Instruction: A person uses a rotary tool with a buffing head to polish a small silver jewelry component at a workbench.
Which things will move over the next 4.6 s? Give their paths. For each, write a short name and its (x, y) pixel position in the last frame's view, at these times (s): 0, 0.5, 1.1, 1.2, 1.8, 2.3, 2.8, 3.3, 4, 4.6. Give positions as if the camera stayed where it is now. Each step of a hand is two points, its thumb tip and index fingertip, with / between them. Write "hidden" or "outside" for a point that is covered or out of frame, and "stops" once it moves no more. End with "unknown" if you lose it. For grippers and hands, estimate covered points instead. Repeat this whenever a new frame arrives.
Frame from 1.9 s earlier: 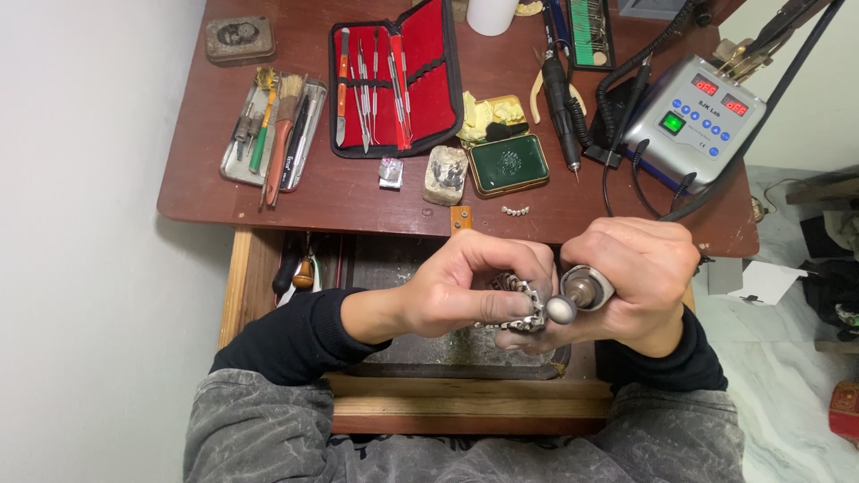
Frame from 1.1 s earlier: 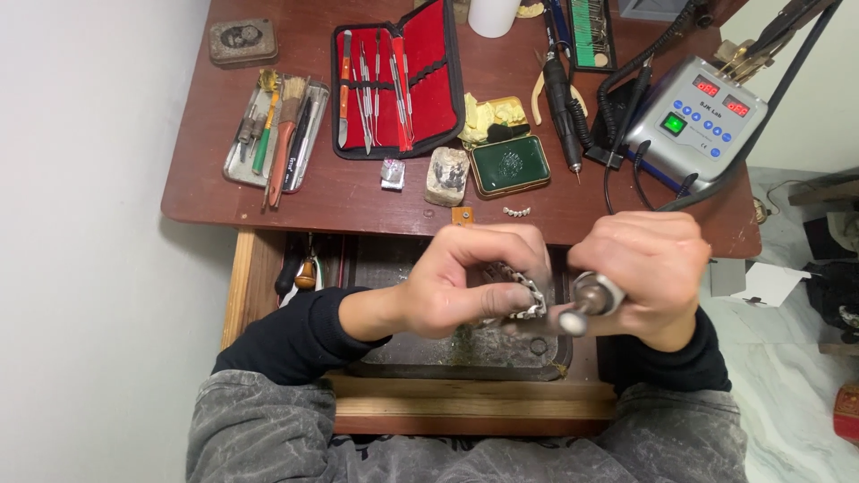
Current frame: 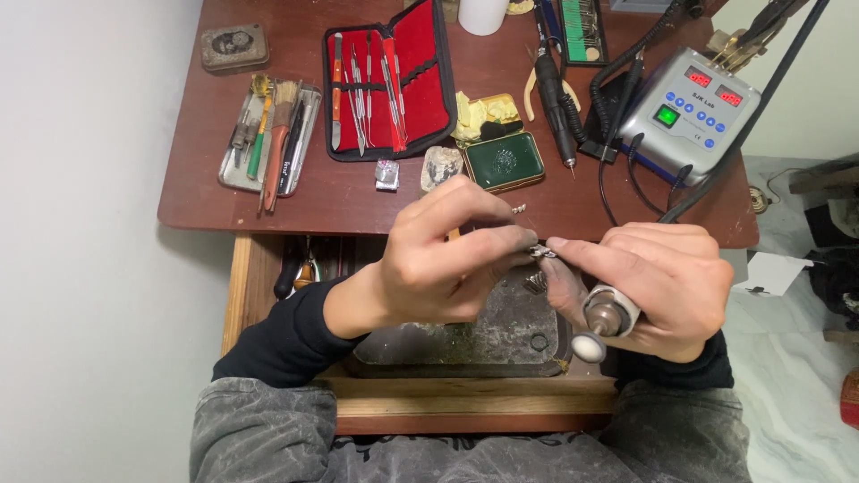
silver chain bracelet: (537, 255) (534, 246) (442, 170) (436, 160) (432, 161) (461, 192) (515, 277) (515, 289) stops
rotary handpiece with buffing wheel: (608, 313) (588, 293) (537, 162) (520, 156) (523, 177) (509, 155) (575, 276) (571, 286) (575, 289) (580, 286)
left hand: (524, 246)/(527, 233) (504, 239)/(526, 237) (442, 166)/(446, 151) (426, 155)/(423, 137) (436, 163)/(435, 151) (472, 196)/(483, 186) (522, 292)/(540, 288) (526, 308)/(540, 307) (525, 303)/(541, 299) (529, 303)/(540, 299)
right hand: (542, 275)/(555, 245) (537, 248)/(551, 246) (534, 182)/(540, 167) (523, 172)/(532, 160) (507, 185)/(493, 157) (508, 166)/(503, 133) (507, 323)/(565, 260) (530, 325)/(563, 265) (530, 328)/(565, 267) (537, 318)/(570, 267)

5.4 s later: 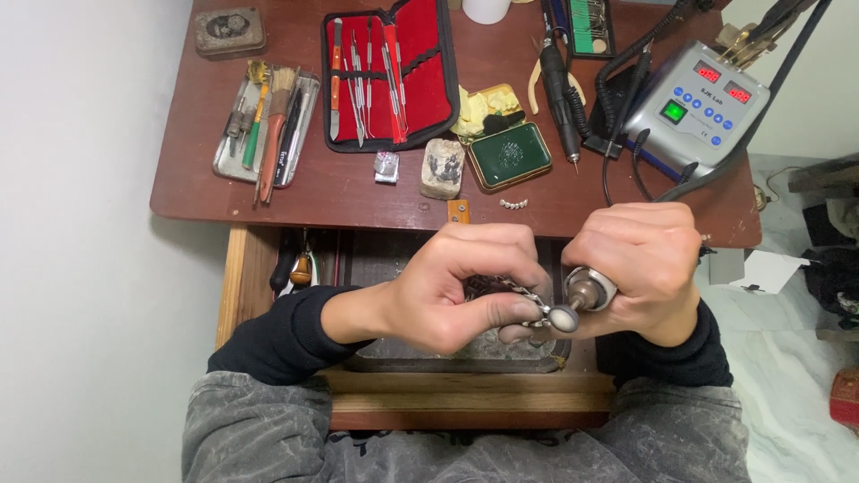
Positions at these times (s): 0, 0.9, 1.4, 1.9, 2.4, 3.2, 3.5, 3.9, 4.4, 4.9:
rotary handpiece with buffing wheel: (587, 290) (585, 284) (586, 293) (596, 303) (585, 297) (585, 297) (599, 294) (588, 300) (579, 306) (607, 326)
left hand: (537, 303)/(546, 297) (536, 306)/(546, 301) (538, 301)/(547, 296) (534, 315)/(547, 309) (537, 317)/(548, 311) (537, 319)/(550, 313) (532, 319)/(545, 313) (525, 324)/(545, 318) (532, 326)/(547, 323) (531, 286)/(541, 273)
right hand: (544, 323)/(577, 271) (517, 328)/(575, 267) (547, 327)/(578, 273) (556, 334)/(582, 278) (542, 328)/(576, 274) (545, 335)/(574, 277) (552, 332)/(584, 271) (535, 350)/(578, 281) (530, 339)/(574, 284) (519, 317)/(554, 258)

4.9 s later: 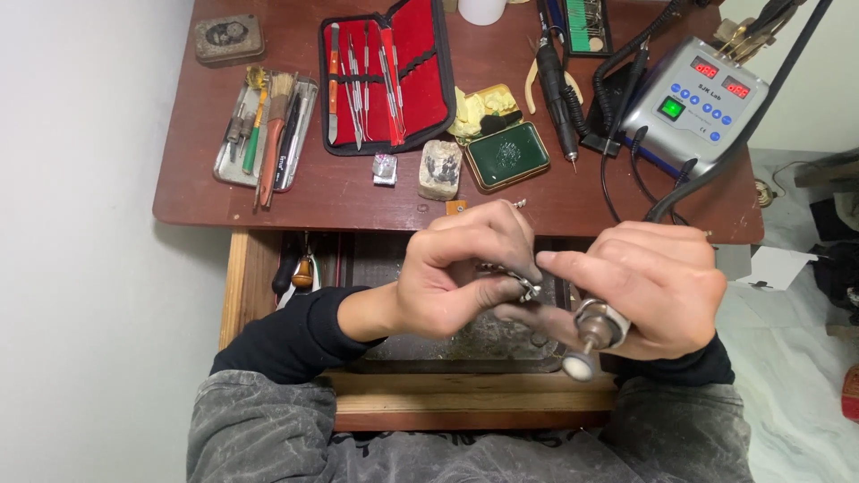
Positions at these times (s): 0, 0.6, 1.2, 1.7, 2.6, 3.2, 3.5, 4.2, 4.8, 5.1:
silver chain bracelet: (517, 279) (530, 281) (535, 272) (533, 253) (520, 285) (512, 271) (508, 278) (509, 290) stops
rotary handpiece with buffing wheel: (600, 325) (613, 344) (620, 319) (614, 322) (588, 286) (599, 289) (580, 293) stops
left hand: (523, 286)/(533, 273) (529, 285)/(539, 266) (533, 276)/(532, 255) (518, 243)/(524, 234) (517, 287)/(527, 284) (517, 277)/(531, 277) (521, 291)/(529, 286) (528, 302)/(536, 300) stops
right hand: (513, 317)/(547, 258) (551, 304)/(556, 268) (544, 281)/(561, 270) (533, 260)/(559, 250) (503, 334)/(571, 264) (509, 340)/(581, 265) (499, 342)/(569, 275) (501, 342)/(569, 281) (505, 339)/(567, 276) (518, 340)/(568, 279)

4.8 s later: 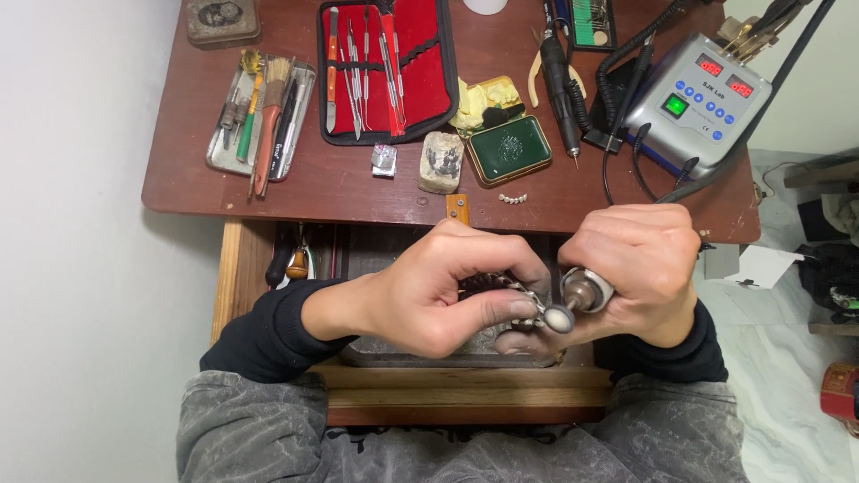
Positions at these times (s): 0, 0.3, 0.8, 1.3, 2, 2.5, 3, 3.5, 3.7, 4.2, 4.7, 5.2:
right hand: (511, 337)/(574, 274) (524, 339)/(574, 277) (511, 362)/(577, 274) (512, 354)/(580, 267) (505, 350)/(577, 273) (506, 350)/(574, 272) (507, 353)/(582, 267) (511, 349)/(583, 270) (517, 337)/(583, 275) (522, 339)/(583, 271) (526, 326)/(585, 277) (521, 336)/(582, 279)

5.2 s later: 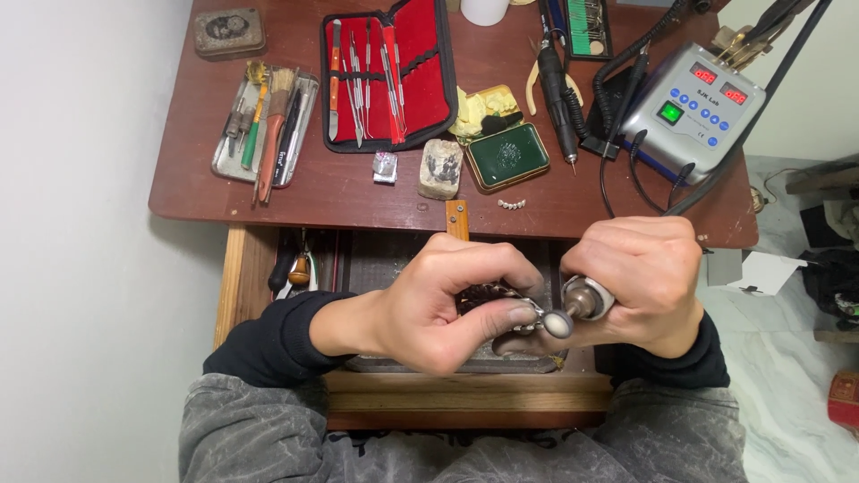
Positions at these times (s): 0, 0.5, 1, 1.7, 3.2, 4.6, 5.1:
silver chain bracelet: (517, 295) (519, 293) (522, 296) (520, 300) (549, 263) (527, 291) (543, 303)
rotary handpiece with buffing wheel: (584, 299) (604, 311) (594, 304) (585, 299) (619, 313) (595, 279) (625, 292)
left hand: (532, 307)/(533, 301) (531, 305)/(541, 300) (531, 312)/(543, 307) (533, 318)/(545, 315) (500, 250)/(531, 244) (525, 286)/(538, 282) (539, 312)/(557, 302)
right hand: (519, 337)/(578, 281) (517, 361)/(587, 291) (514, 372)/(588, 294) (513, 374)/(588, 294) (555, 269)/(561, 248) (518, 327)/(583, 262) (552, 315)/(584, 257)

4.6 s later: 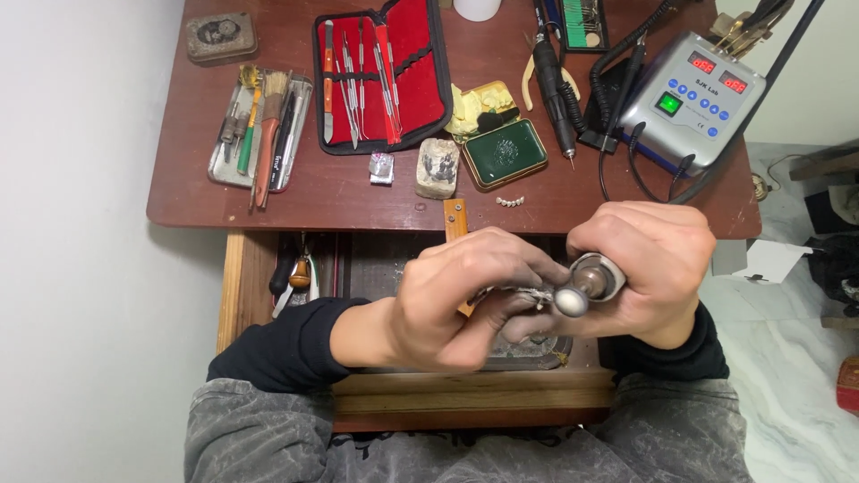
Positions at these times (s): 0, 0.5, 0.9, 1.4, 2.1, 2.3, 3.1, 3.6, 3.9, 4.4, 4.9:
silver chain bracelet: (523, 293) (540, 304) (533, 269) (514, 263) (517, 281) (516, 283) (514, 270) (432, 158) (422, 149) (448, 178) (508, 269)
rotary handpiece with buffing wheel: (593, 278) (624, 291) (632, 275) (590, 259) (578, 281) (577, 283) (598, 240) (512, 163) (505, 174) (526, 141) (582, 267)
left hand: (521, 287)/(535, 283) (536, 314)/(554, 303) (534, 285)/(547, 255) (514, 272)/(526, 257) (527, 288)/(540, 286) (529, 291)/(541, 290) (523, 278)/(527, 274) (445, 165)/(448, 158) (440, 153)/(446, 147) (466, 184)/(470, 181) (516, 272)/(531, 273)
right hand: (517, 328)/(581, 260) (550, 316)/(581, 256) (553, 283)/(592, 246) (547, 267)/(558, 227) (519, 310)/(570, 266) (525, 315)/(570, 267) (520, 305)/(579, 238) (509, 182)/(497, 156) (502, 184)/(487, 158) (525, 159)/(514, 128) (514, 288)/(573, 247)

